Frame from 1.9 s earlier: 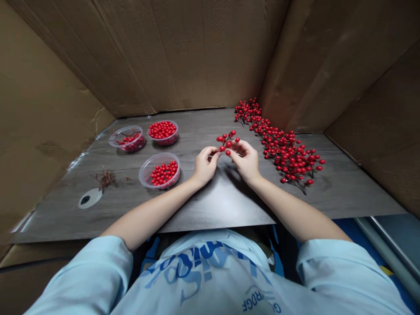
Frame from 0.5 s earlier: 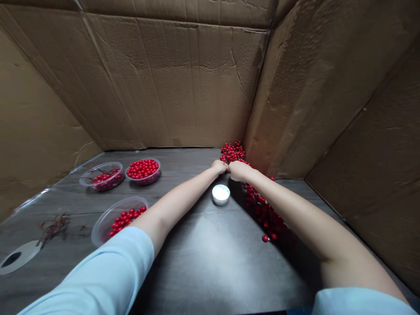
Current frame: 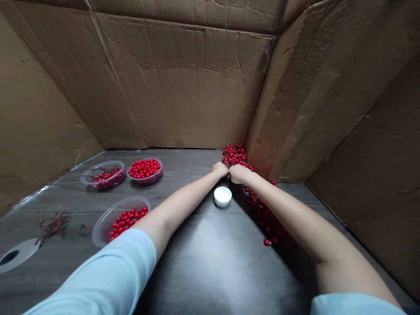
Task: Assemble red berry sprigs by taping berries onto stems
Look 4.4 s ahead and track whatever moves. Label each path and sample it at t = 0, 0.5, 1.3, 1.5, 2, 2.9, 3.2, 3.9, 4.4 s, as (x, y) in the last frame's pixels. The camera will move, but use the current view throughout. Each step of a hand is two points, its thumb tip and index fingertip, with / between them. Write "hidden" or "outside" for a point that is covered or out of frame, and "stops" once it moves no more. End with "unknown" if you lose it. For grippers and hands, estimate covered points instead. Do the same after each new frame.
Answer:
brown branched stem: hidden hidden hidden hidden hidden (46, 216) (37, 218) (21, 224) (23, 231)
bunch of bare brown stems: (53, 226) (53, 226) (53, 226) (53, 226) (45, 224) (71, 221) (59, 217) (58, 219) (51, 232)
left hand: (229, 173)/(228, 173) (228, 173)/(228, 173) (172, 171)/(180, 172) (127, 200)/(142, 196) (37, 231)/(42, 223) (24, 235)/(30, 231) (9, 240)/(15, 237) outside outside
right hand: (234, 176)/(231, 177) (236, 180)/(233, 180) (173, 176)/(178, 176) (131, 204)/(139, 202) (105, 218)/(116, 216) (82, 222)/(87, 222) (37, 260)/(29, 249) (37, 257)/(34, 246) (47, 261)/(44, 248)

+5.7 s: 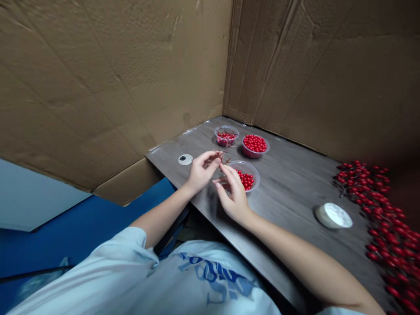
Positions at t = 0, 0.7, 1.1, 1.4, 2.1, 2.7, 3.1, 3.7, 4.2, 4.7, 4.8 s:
brown branched stem: (220, 157) (337, 184) (348, 198) (345, 204) (344, 215) (339, 216) (336, 214) (335, 214) (335, 216) stops
left hand: (220, 159)/(222, 155) (319, 169)/(327, 172) (345, 186)/(346, 188) (347, 194)/(341, 194) (355, 210)/(347, 212) (346, 210)/(338, 213) (343, 208)/(336, 211) (341, 209)/(333, 211) (342, 211)/(333, 212) (345, 209)/(336, 211) (348, 209)/(339, 211)
right hand: (219, 184)/(217, 164) (370, 202)/(364, 192) (351, 209)/(347, 202) (345, 215)/(339, 207) (349, 223)/(344, 210) (350, 221)/(338, 214) (349, 218)/(335, 214) (345, 218)/(335, 219) (345, 218)/(335, 220) (351, 220)/(340, 222) (353, 220)/(341, 221)

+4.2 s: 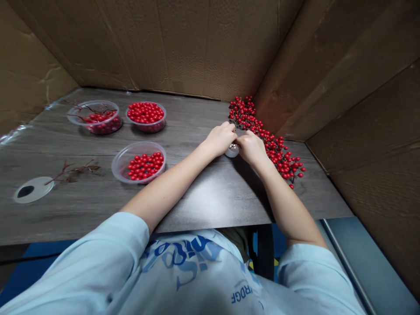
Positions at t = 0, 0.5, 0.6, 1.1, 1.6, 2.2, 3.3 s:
left hand: (235, 139)/(232, 142) (235, 136)/(233, 140) (236, 135)/(234, 139) (235, 135)/(233, 139) (232, 136)/(230, 138) (230, 132)/(231, 133) (237, 143)/(239, 144)
right hand: (238, 142)/(236, 147) (241, 141)/(238, 147) (242, 141)/(238, 146) (241, 142)/(236, 142) (240, 142)/(234, 143) (239, 140)/(239, 137) (246, 142)/(246, 137)

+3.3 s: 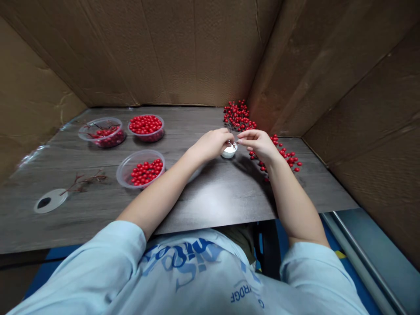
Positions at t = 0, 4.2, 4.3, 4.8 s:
brown branched stem: (232, 143) hidden (207, 150) (209, 153)
right hand: (238, 142)/(238, 138) (190, 171)/(183, 173) (192, 171)/(185, 173) (187, 176)/(182, 178)

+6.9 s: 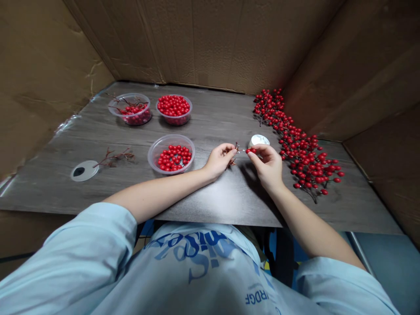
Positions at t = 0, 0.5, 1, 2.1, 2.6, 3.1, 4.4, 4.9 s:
red berry: (253, 151) (253, 151) (252, 152) (251, 153) (250, 152) (243, 156) stops
right hand: (248, 153)/(252, 149) (248, 153)/(252, 149) (247, 154)/(250, 150) (245, 154)/(250, 150) (247, 154)/(249, 149) (241, 158)/(242, 155) stops

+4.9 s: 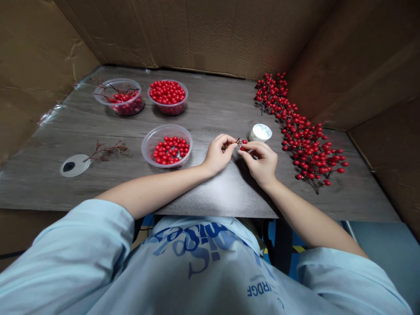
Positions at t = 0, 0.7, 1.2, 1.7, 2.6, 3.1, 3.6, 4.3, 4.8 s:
brown branched stem: (238, 144) (235, 142) (239, 148) (241, 149) (241, 150) (241, 150) (241, 149) (246, 149) (263, 137)
red berry: (245, 141) (245, 141) (250, 149) (251, 152) hidden hidden hidden (260, 153) (274, 144)
red berry: (243, 148) (243, 146) (249, 153) (249, 156) (247, 155) (247, 155) (248, 155) (259, 156) (272, 146)
red berry: hidden hidden (253, 142) (250, 144) (247, 146) (246, 146) (248, 146) (264, 148) (279, 137)
left hand: (235, 144)/(235, 146) (236, 143)/(236, 144) (241, 149)/(241, 150) (242, 151)/(242, 152) (240, 150)/(240, 152) (240, 150)/(240, 152) (241, 150)/(241, 152) (244, 156)/(245, 141) (254, 141)/(255, 140)
right hand: (241, 150)/(240, 148) (257, 139)/(256, 139) (254, 139)/(253, 140) (251, 141)/(252, 141) (246, 144)/(249, 146) (245, 145)/(248, 148) (251, 139)/(248, 145) (261, 143)/(264, 145) (277, 131)/(278, 133)

